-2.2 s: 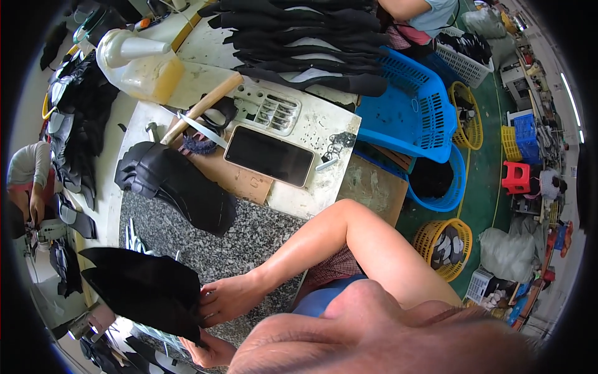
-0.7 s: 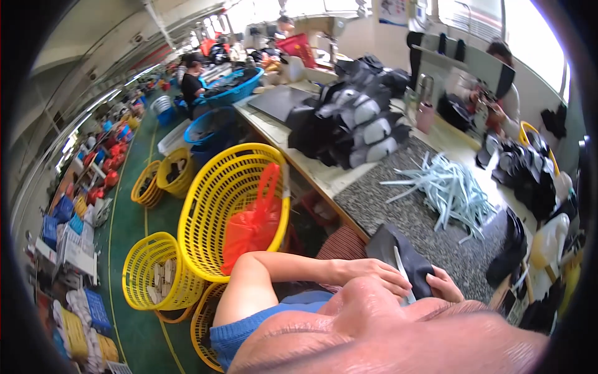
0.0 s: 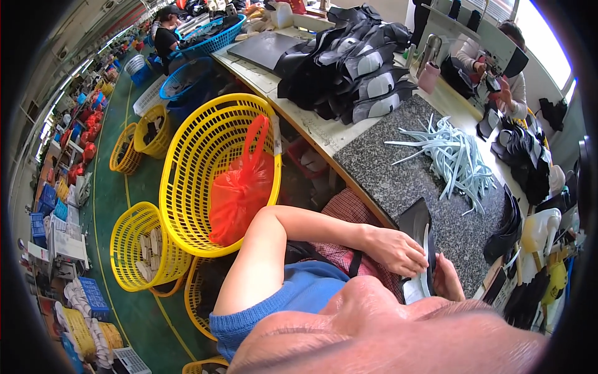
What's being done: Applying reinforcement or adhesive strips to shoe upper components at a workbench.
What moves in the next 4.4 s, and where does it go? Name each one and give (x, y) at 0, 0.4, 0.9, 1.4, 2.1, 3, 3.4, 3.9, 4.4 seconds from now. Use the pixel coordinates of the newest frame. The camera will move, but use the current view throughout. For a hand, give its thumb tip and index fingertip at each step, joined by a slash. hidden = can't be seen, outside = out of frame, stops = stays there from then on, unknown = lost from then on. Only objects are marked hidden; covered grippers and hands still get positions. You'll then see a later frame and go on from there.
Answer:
black shoe upper with pale blue strip: (419, 251) (426, 265) (443, 239) (443, 241) (451, 250) (424, 238) (419, 254) (420, 253) (413, 249)
left hand: (404, 273)/(415, 273) (402, 268)/(414, 268) (405, 230)/(421, 220) (412, 250)/(425, 245) (426, 254)/(436, 253) (410, 260)/(423, 253) (405, 264)/(415, 258) (418, 228)/(449, 217) (393, 228)/(411, 230)
right hand: (440, 256)/(432, 261) (439, 270)/(441, 257) (402, 216)/(398, 184) (420, 274)/(423, 263) (440, 275)/(441, 274) (438, 250)/(444, 243) (425, 278)/(430, 273) (412, 270)/(428, 248) (413, 278)/(422, 253)

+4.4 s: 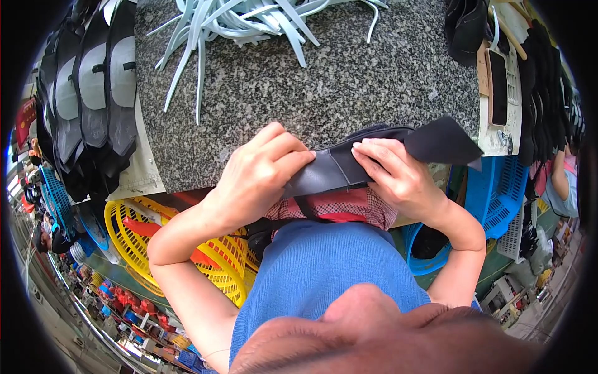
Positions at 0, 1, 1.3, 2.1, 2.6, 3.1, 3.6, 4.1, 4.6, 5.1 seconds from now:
black shoe upper with pale blue strip: (338, 164) (320, 170) (311, 174) (310, 169) (301, 169) (303, 165) (372, 154) (351, 143) (364, 148) (336, 155)
left hand: (287, 177)/(308, 155) (286, 174)/(297, 153) (282, 178)/(297, 156) (277, 160)/(273, 142) (268, 167)/(280, 148) (268, 161)/(279, 149) (280, 192)/(289, 169) (321, 184)/(329, 162) (329, 174)/(353, 151) (386, 151)/(384, 135)
right hand: (375, 179)/(357, 152) (354, 186)/(324, 161) (338, 191)/(312, 156) (329, 173)/(318, 157) (289, 187)/(298, 164) (299, 216)/(296, 163) (292, 211)/(295, 161) (321, 219)/(334, 144) (409, 175)/(419, 167) (425, 133)/(436, 126)

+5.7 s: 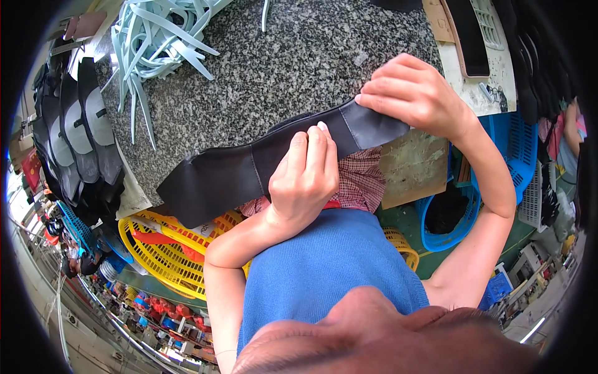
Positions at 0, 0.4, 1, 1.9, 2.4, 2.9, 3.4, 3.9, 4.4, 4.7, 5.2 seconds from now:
black shoe upper with pale blue strip: (276, 157) (277, 157) (290, 155) (318, 127) (313, 120) (313, 121) (287, 144) (279, 143) (270, 137) (271, 137) (286, 155)
left hand: (314, 135)/(314, 134) (315, 147)/(340, 105) (357, 135)/(360, 99) (387, 111)/(376, 99) (380, 105)/(369, 94) (382, 109)/(369, 101) (375, 110)/(363, 87) (370, 104)/(354, 90) (364, 94)/(346, 80) (363, 95)/(344, 85) (362, 120)/(362, 91)
right hand: (380, 108)/(366, 98) (385, 99)/(365, 96) (401, 91)/(383, 81) (415, 74)/(395, 64) (407, 72)/(386, 58) (395, 69)/(383, 62) (388, 81)/(373, 72) (366, 74)/(361, 65) (365, 72)/(358, 65) (361, 69)/(358, 60) (381, 87)/(370, 79)

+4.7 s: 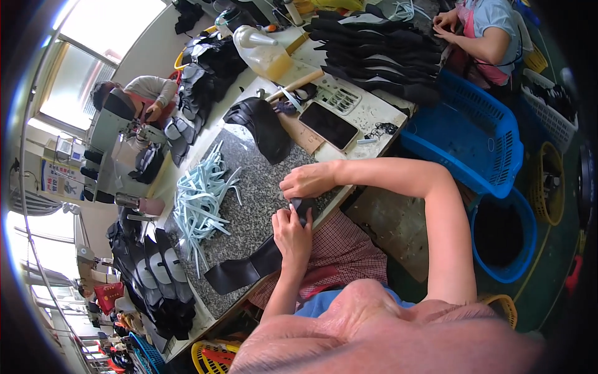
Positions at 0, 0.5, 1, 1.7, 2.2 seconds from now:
left hand: (306, 212)/(294, 214) (313, 226)/(299, 211) (305, 219)/(302, 215) (311, 241)/(300, 214) (290, 264)/(283, 247)
right hand: (298, 199)/(292, 196) (307, 202)/(297, 202) (311, 201)/(300, 199) (319, 226)/(310, 200) (312, 251)/(294, 226)

